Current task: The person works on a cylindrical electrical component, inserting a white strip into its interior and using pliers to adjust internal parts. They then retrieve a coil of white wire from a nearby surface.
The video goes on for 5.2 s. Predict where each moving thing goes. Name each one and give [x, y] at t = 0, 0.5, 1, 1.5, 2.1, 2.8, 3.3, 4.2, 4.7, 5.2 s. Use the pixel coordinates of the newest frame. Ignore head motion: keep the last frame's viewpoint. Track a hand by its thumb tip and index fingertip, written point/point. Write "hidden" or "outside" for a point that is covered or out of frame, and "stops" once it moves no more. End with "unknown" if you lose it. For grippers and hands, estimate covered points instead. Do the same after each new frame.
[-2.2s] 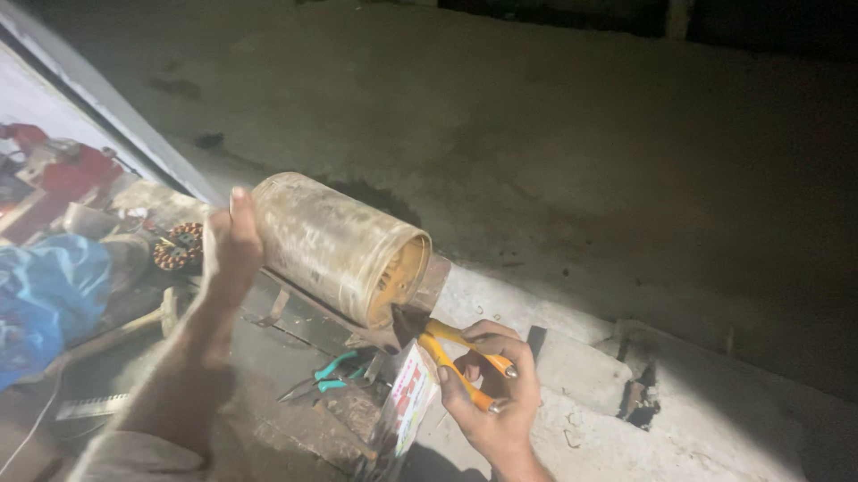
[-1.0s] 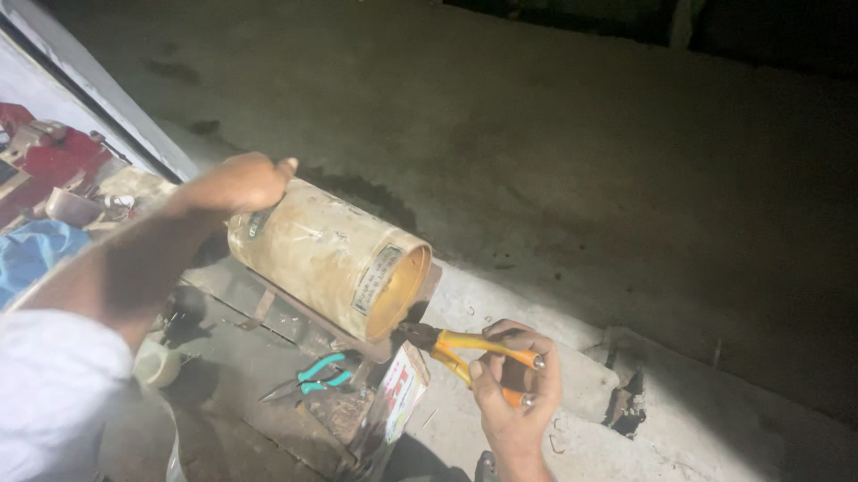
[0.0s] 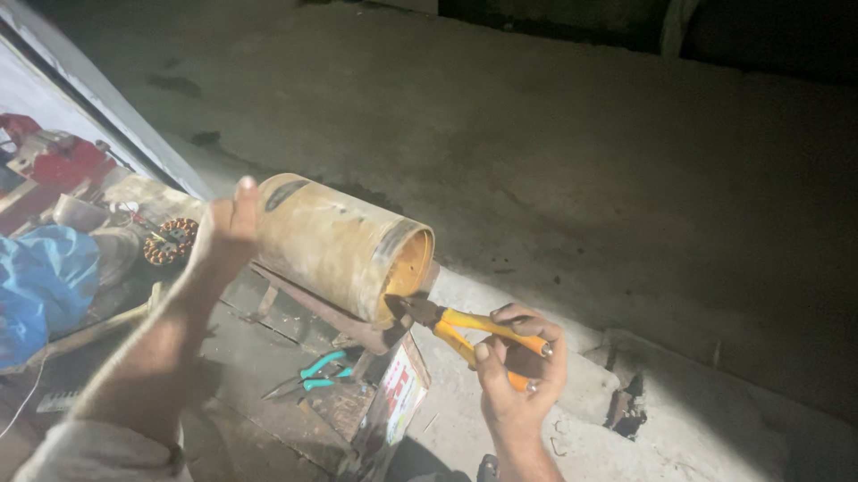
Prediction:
beige cylindrical motor housing: [341, 252] [333, 264] [326, 271] [321, 274] [342, 291] [343, 280] [336, 280] [343, 278] stops
yellow-handled pliers: [465, 333] [468, 333] [469, 339] [504, 348] [510, 347] [487, 363] [469, 367] [454, 349] [479, 357] [502, 368]
left hand: [248, 184]/[254, 225] [262, 181]/[253, 219] [263, 176]/[249, 216] [332, 168]/[309, 189] [398, 237]/[378, 202] [394, 296]/[392, 254] [240, 229]/[250, 234] [255, 190]/[266, 227] [265, 194]/[268, 230] [265, 191]/[266, 227]
right hand: [484, 353]/[517, 335] [486, 345]/[519, 330] [490, 351]/[519, 332] [533, 367]/[566, 348] [537, 364]/[569, 346] [514, 383]/[552, 363] [487, 387]/[521, 376] [490, 371]/[514, 359] [517, 380]/[545, 376] [540, 399]/[566, 395]

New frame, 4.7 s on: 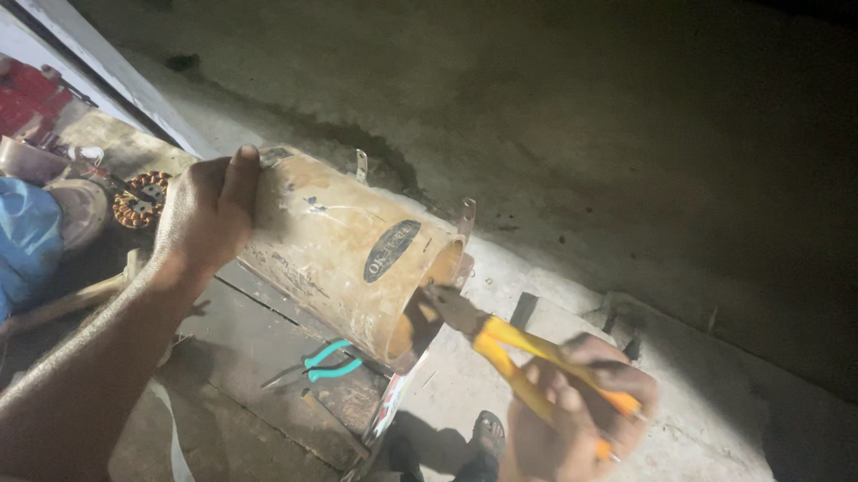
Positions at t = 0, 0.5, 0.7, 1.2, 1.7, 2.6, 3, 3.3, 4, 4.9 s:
yellow-handled pliers: [513, 353] [542, 371] [472, 345] [514, 347] [533, 356] [526, 348] [507, 343] [503, 344] [528, 357] [464, 458]
left hand: [247, 144]/[253, 188] [247, 141]/[250, 185] [245, 142]/[253, 185] [244, 143]/[250, 185] [248, 145]/[253, 184] [237, 149]/[256, 192] [240, 147]/[245, 187] [240, 143]/[249, 180] [240, 145]/[249, 176] [225, 148]/[250, 184]
right hand: [560, 383]/[594, 381] [590, 410]/[623, 408] [515, 354]/[549, 355] [558, 379]/[591, 377] [568, 387]/[604, 382] [560, 378]/[592, 375] [531, 362]/[564, 360] [527, 370]/[565, 371] [549, 381]/[586, 375] [497, 462]/[530, 463]

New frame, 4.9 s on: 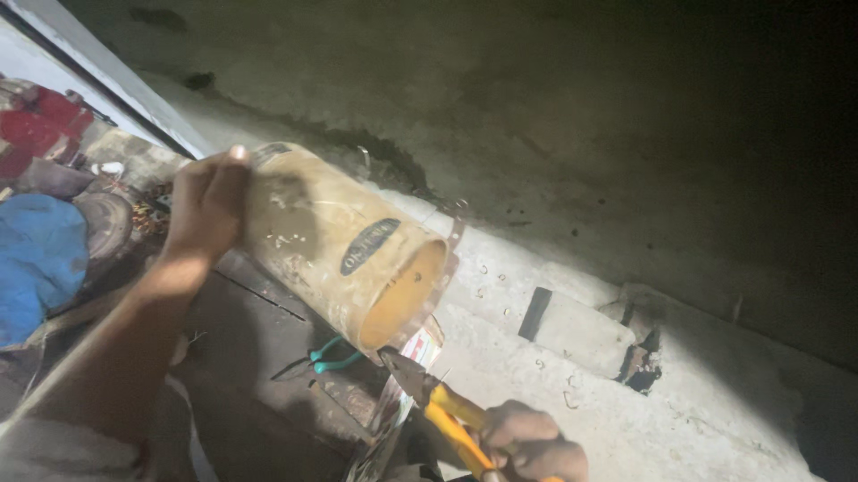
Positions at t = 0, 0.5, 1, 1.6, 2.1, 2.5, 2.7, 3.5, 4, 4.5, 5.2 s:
beige cylindrical motor housing: [342, 244] [370, 216] [367, 213] [352, 220] [349, 224] [346, 222] [350, 224] [341, 223] [334, 223] [333, 232] [356, 218]
yellow-handled pliers: [453, 419] [308, 403] [272, 394] stops
teal-handled needle-nose pliers: [318, 360] [318, 360] [312, 346] [330, 354] [447, 357] [434, 327] [430, 324] [418, 313] [436, 335] [448, 334] [435, 333]
left hand: [234, 148]/[258, 182] [262, 135]/[296, 148] [261, 149]/[299, 155] [264, 168]/[288, 157] [265, 169]/[295, 160] [264, 169]/[287, 161] [263, 169]/[277, 166] [260, 171]/[274, 167] [211, 177]/[244, 176] [243, 130]/[241, 180] [231, 158]/[261, 186]
right hand: [495, 441]/[526, 440] [332, 477]/[302, 464] [339, 374]/[335, 343] [344, 374]/[356, 355] [448, 374]/[460, 360] [442, 343]/[452, 328] [443, 339]/[453, 324] [445, 340]/[446, 317] [437, 348]/[453, 335] [448, 346]/[463, 337] [439, 341]/[455, 329]

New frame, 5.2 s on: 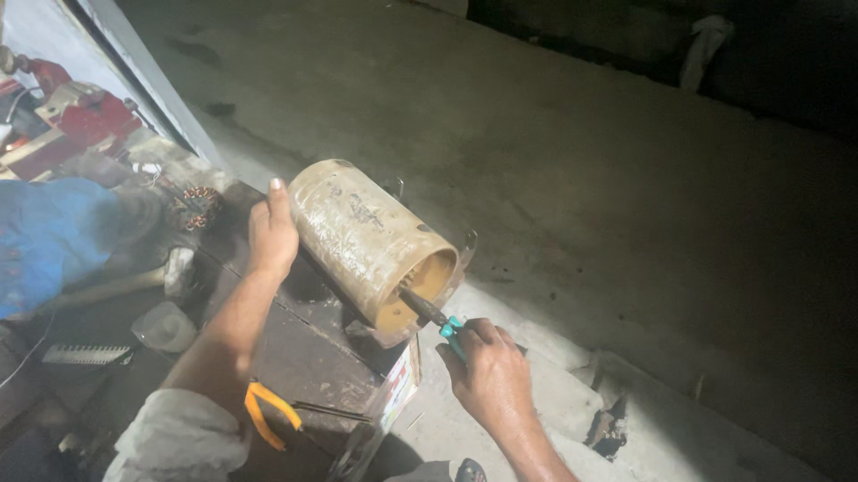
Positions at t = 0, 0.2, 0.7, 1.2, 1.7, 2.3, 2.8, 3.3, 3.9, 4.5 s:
beige cylindrical motor housing: [373, 245] [376, 231] [388, 223] [370, 224] [348, 232] [367, 243] [374, 235] [372, 237] [375, 245] [377, 242]
teal-handled needle-nose pliers: [449, 327] [448, 325] [447, 322] [458, 327] [488, 335] [488, 335] [489, 328] [482, 330] stops
left hand: [276, 184]/[294, 211] [297, 158]/[310, 182] [301, 156]/[302, 176] [269, 176]/[279, 198] [246, 200]/[270, 223] [284, 177]/[283, 206] [273, 211]/[288, 220] [271, 206]/[300, 213] [274, 212]/[292, 221] [277, 205]/[304, 217]
right hand: [444, 351]/[458, 343] [442, 352]/[457, 344] [440, 347]/[458, 344] [455, 352]/[468, 343] [487, 358]/[498, 349] [487, 354]/[496, 348] [488, 348]/[496, 343] [481, 353]/[492, 345] stops

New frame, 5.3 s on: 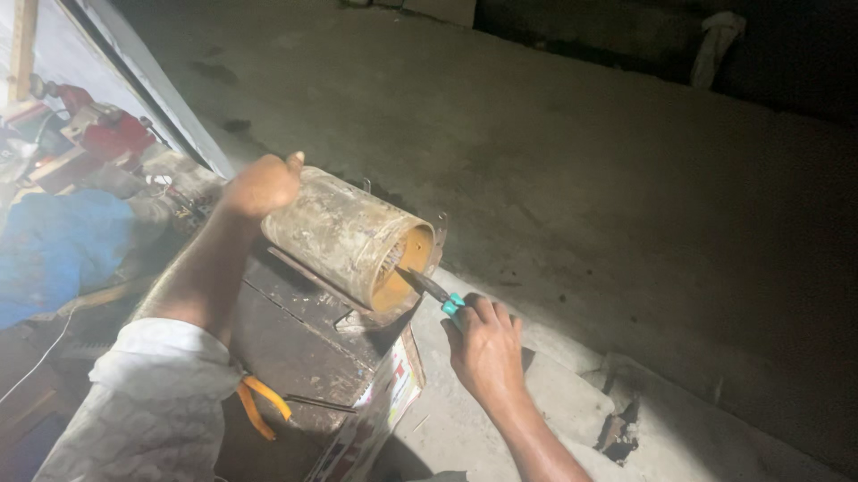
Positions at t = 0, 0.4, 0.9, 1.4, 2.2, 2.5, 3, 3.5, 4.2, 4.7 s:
teal-handled needle-nose pliers: [450, 304] [448, 298] [453, 298] [452, 304] [450, 303] [448, 302] [449, 303] [445, 309] [437, 313] [432, 310]
left hand: [297, 154]/[279, 178] [291, 162]/[279, 189] [281, 166]/[328, 184] [289, 174]/[329, 186] [293, 179]/[328, 186] [294, 180]/[326, 188] [296, 180]/[318, 195] [290, 179]/[316, 190] [287, 177]/[311, 188] [284, 176]/[306, 189]
right hand: [448, 326]/[458, 316] [444, 320]/[456, 310] [450, 321]/[459, 309] [449, 319]/[462, 325] [445, 311]/[466, 337] [443, 311]/[464, 334] [444, 313]/[464, 337] [443, 322]/[463, 341] [435, 327]/[453, 344] [427, 320]/[446, 341]

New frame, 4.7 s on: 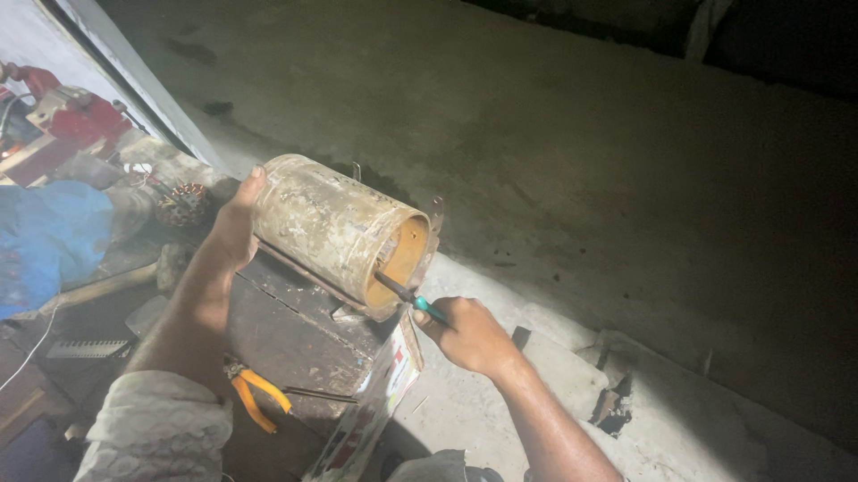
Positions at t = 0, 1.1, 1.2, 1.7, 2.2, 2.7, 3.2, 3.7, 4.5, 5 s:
beige cylindrical motor housing: [341, 232] [343, 229] [342, 229] [343, 231] [341, 231] [343, 231] [324, 220] [341, 221] stops
teal-handled needle-nose pliers: [420, 303] [429, 318] [430, 318] [414, 305] [412, 304] [416, 307] [423, 303] [426, 304] [423, 298] [418, 296]
left hand: [257, 170]/[282, 182] [254, 170]/[278, 184] [254, 169]/[278, 182] [252, 171]/[275, 186] [251, 170]/[277, 190] [299, 150]/[284, 159] [220, 158]/[240, 159] [286, 130]/[291, 119] [279, 135]/[264, 129] [281, 139]/[266, 133]
right hand: [415, 313]/[435, 332] [435, 343]/[445, 327] [438, 344]/[447, 328] [415, 331]/[433, 313] [412, 330]/[430, 313] [416, 331]/[429, 316] [423, 327]/[435, 316] [423, 329]/[438, 320] [420, 320]/[429, 306] [416, 318]/[430, 309]

